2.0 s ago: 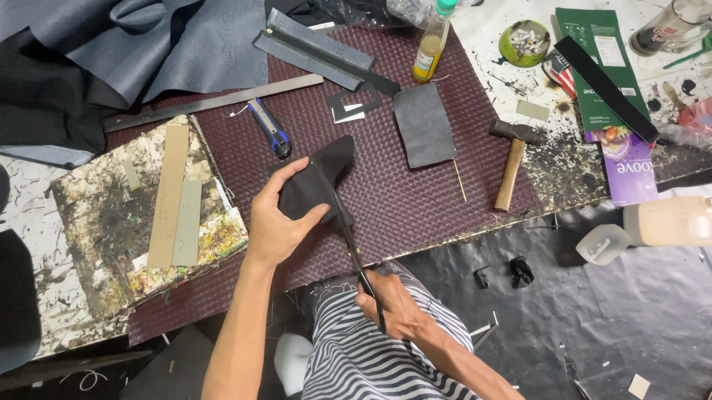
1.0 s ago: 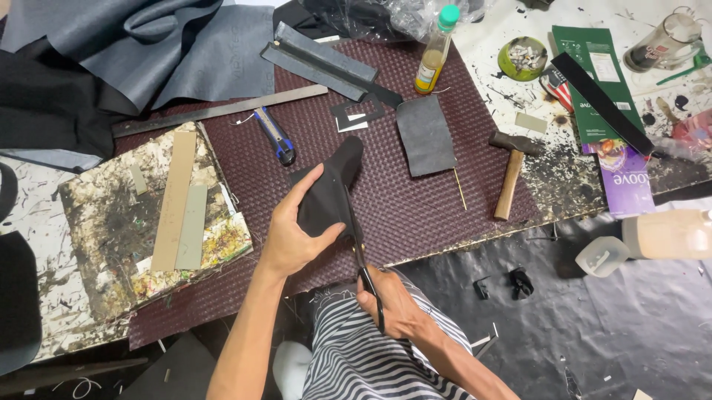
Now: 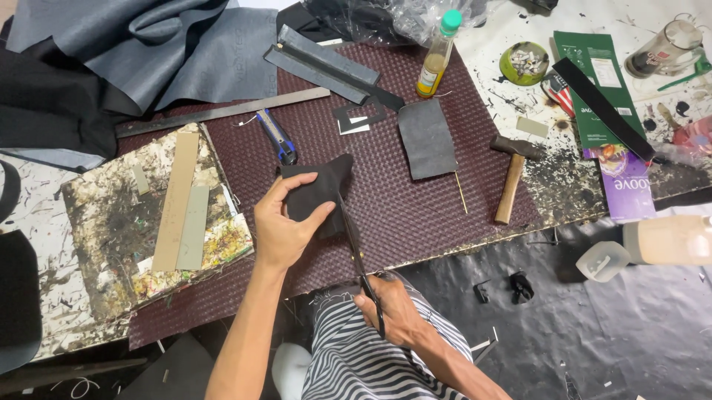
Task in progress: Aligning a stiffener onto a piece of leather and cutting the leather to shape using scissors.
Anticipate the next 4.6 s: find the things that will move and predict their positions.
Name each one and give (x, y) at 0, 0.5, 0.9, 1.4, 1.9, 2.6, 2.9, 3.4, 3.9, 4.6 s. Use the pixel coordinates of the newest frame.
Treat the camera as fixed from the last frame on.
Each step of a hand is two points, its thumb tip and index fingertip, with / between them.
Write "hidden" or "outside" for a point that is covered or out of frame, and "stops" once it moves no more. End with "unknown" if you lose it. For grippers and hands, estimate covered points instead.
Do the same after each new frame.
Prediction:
black-handled scissors: (358, 260) (361, 253) (359, 253) (358, 252) (356, 255) (355, 247) (355, 246) (357, 245) (353, 252) (350, 256)
left hand: (332, 204)/(316, 178) (342, 212)/(315, 171) (339, 210)/(311, 168) (326, 197)/(314, 188) (327, 200)/(312, 171) (338, 212)/(315, 173) (339, 213)/(316, 173) (339, 212)/(316, 172) (320, 201)/(320, 171) (328, 204)/(299, 165)
right hand: (356, 297)/(369, 310) (358, 292)/(360, 298) (356, 290)/(361, 299) (354, 288)/(362, 299) (353, 292)/(363, 304) (352, 287)/(356, 289) (353, 285)/(356, 284) (351, 278)/(360, 291) (349, 288)/(364, 301) (351, 291)/(361, 306)

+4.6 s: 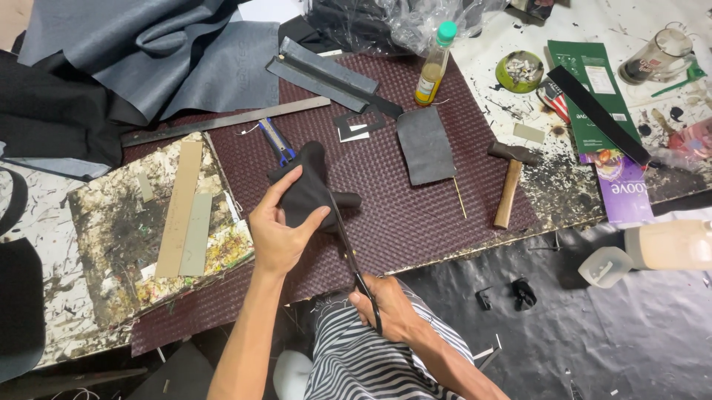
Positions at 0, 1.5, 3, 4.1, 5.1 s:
black leather piece with stiffener: (308, 193) (322, 200) (318, 200) (308, 194) (318, 197)
left hand: (328, 209)/(300, 171) (321, 201)/(315, 196) (341, 223)/(320, 179) (325, 204)/(310, 174) (341, 220)/(320, 178)
right hand: (351, 295)/(361, 310) (351, 288)/(364, 301) (354, 291)/(358, 292) (350, 295)/(361, 307) (351, 283)/(361, 298)

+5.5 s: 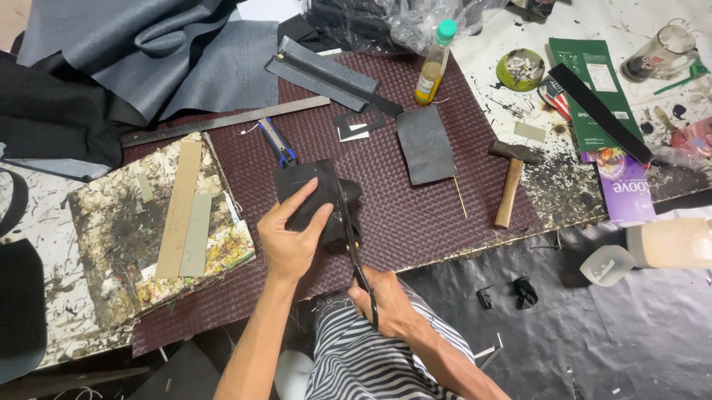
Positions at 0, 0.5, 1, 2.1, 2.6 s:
black-handled scissors: (354, 251) (357, 243) (360, 240) (369, 286) (368, 282)
black leather piece with stiffener: (311, 197) (321, 205) (323, 208) (321, 250) (320, 250)
black leather offcut: hidden (366, 205) (354, 214) stops
left hand: (329, 207)/(314, 183) (342, 219)/(324, 191) (344, 220)/(326, 189) (327, 266)/(335, 252) (326, 265)/(334, 250)
right hand: (351, 289)/(360, 303) (353, 284)/(354, 284) (352, 269)/(357, 294) (383, 327)/(390, 316) (387, 323)/(393, 317)

